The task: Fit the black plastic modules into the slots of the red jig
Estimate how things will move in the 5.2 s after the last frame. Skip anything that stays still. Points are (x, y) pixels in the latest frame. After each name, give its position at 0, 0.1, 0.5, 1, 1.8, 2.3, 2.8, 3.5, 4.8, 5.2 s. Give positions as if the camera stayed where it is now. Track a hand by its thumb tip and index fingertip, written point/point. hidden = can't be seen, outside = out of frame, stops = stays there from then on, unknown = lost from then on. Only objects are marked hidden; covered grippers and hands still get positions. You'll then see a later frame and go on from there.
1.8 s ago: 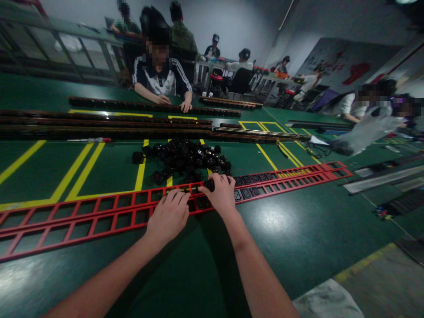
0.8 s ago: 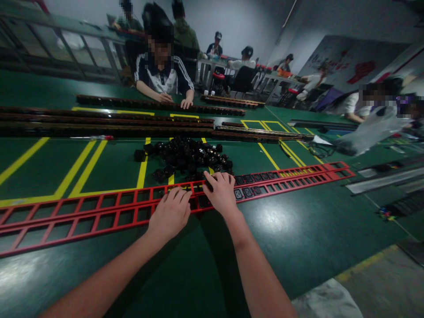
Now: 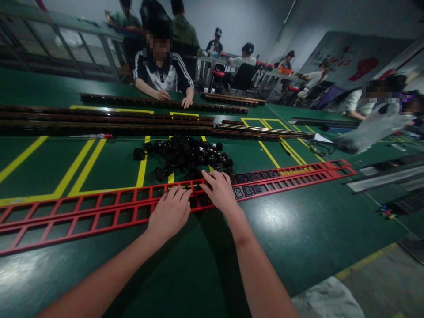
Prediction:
black square plastic module: (159, 173) (159, 173) (159, 173) (159, 173) (159, 173) (159, 173) (159, 176) (159, 180) (195, 189) (195, 185)
left hand: (188, 202)/(192, 191) (188, 202)/(192, 191) (188, 201)/(191, 191) (188, 202)/(192, 191) (188, 202)/(191, 192) (182, 193)/(186, 184) (162, 180)/(161, 176) (162, 181)/(161, 173) (192, 195)/(203, 185) (198, 189)/(199, 180)
right hand: (203, 184)/(201, 172) (203, 184)/(201, 172) (203, 185)/(199, 175) (209, 188)/(202, 176) (206, 186)/(201, 176) (208, 183)/(201, 177) (208, 183)/(200, 178) (208, 182)/(200, 178) (199, 187)/(199, 180) (203, 187)/(199, 181)

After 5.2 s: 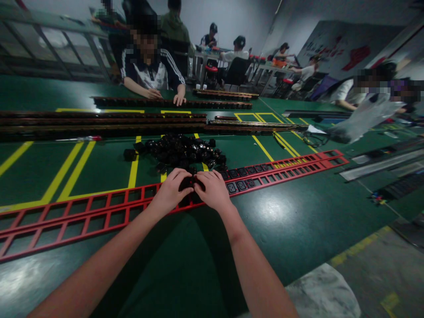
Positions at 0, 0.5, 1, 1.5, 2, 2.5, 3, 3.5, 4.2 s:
black square plastic module: hidden hidden hidden hidden hidden (168, 171) (173, 177) (176, 183) (178, 186)
left hand: (191, 186)/(192, 178) (189, 184)/(191, 180) (186, 186)/(192, 182) (188, 183)/(191, 184) (188, 182)/(188, 181) (171, 174)/(170, 171) (177, 182)/(177, 168) (173, 181)/(181, 177) (175, 185)/(181, 183)

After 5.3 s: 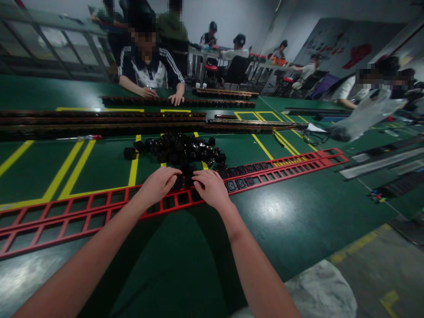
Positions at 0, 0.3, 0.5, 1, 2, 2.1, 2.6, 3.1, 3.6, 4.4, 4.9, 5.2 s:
black square plastic module: hidden hidden hidden (177, 172) (173, 173) (174, 173) (172, 171) (171, 169) (169, 165) (170, 188) (177, 198) (178, 195)
left hand: (176, 176)/(181, 174) (176, 173)/(181, 172) (179, 175)/(181, 175) (179, 176)/(182, 167) (174, 175)/(178, 165) (175, 174)/(179, 164) (185, 180)/(187, 164) (176, 172)/(176, 164) (168, 170)/(169, 165) (168, 191)/(172, 182) (179, 203)/(179, 189) (173, 199)/(182, 185)

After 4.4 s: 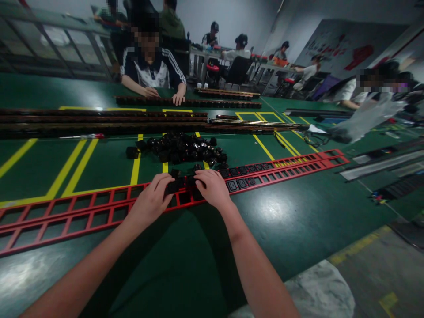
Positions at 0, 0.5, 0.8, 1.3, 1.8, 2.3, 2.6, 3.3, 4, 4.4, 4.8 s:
black square plastic module: (172, 187) (179, 197) (180, 195) (182, 197) stops
black square plastic module: hidden hidden hidden hidden hidden hidden hidden hidden hidden (162, 165) (152, 170)
left hand: (170, 191)/(174, 181) (180, 202)/(180, 188) (175, 199)/(183, 184) (174, 202)/(185, 191) (182, 207)/(180, 199) (179, 201)/(180, 194) (178, 202)/(182, 197) (180, 202)/(179, 200) (180, 197)/(184, 196) (165, 169)/(167, 166) (154, 173)/(153, 164)

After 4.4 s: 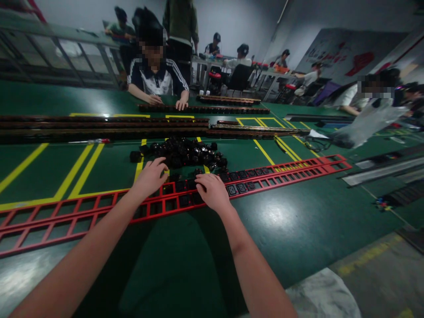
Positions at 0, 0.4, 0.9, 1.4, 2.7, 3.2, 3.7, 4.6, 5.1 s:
black square plastic module: (163, 169) (153, 174) (157, 182) (163, 184) (168, 187) stops
black square plastic module: hidden hidden hidden hidden hidden hidden hidden (147, 179) (151, 190)
left hand: (166, 172)/(168, 169) (155, 177)/(155, 168) (160, 185)/(160, 174) (164, 190)/(159, 184) (167, 189)/(172, 184) (169, 191)/(172, 184) (176, 168)/(181, 161) (152, 184)/(152, 168) (161, 193)/(160, 179)

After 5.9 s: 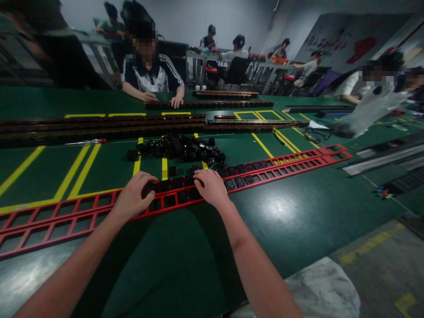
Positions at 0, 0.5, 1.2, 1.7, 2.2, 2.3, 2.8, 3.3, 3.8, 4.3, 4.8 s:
black square plastic module: (150, 187) (150, 187) (154, 187) (154, 187) (152, 187) (153, 187) (154, 188) (156, 186) (156, 187) (159, 186) (161, 186)
left hand: (153, 190)/(157, 182) (159, 186)/(157, 180) (163, 190)/(157, 184) (163, 189)/(160, 178) (157, 185)/(158, 181) (157, 186)/(158, 183) (159, 188)/(158, 184) (162, 187)/(161, 183) (163, 189)/(163, 182) stops
right hand: (196, 180)/(191, 178) (196, 179)/(192, 178) (196, 180)/(192, 178) (196, 180)/(192, 178) (196, 179)/(192, 178) (196, 179)/(192, 178) (196, 179)/(192, 178) (196, 180)/(192, 178) (196, 180)/(192, 178) (196, 160)/(193, 149) (201, 163)/(197, 161)

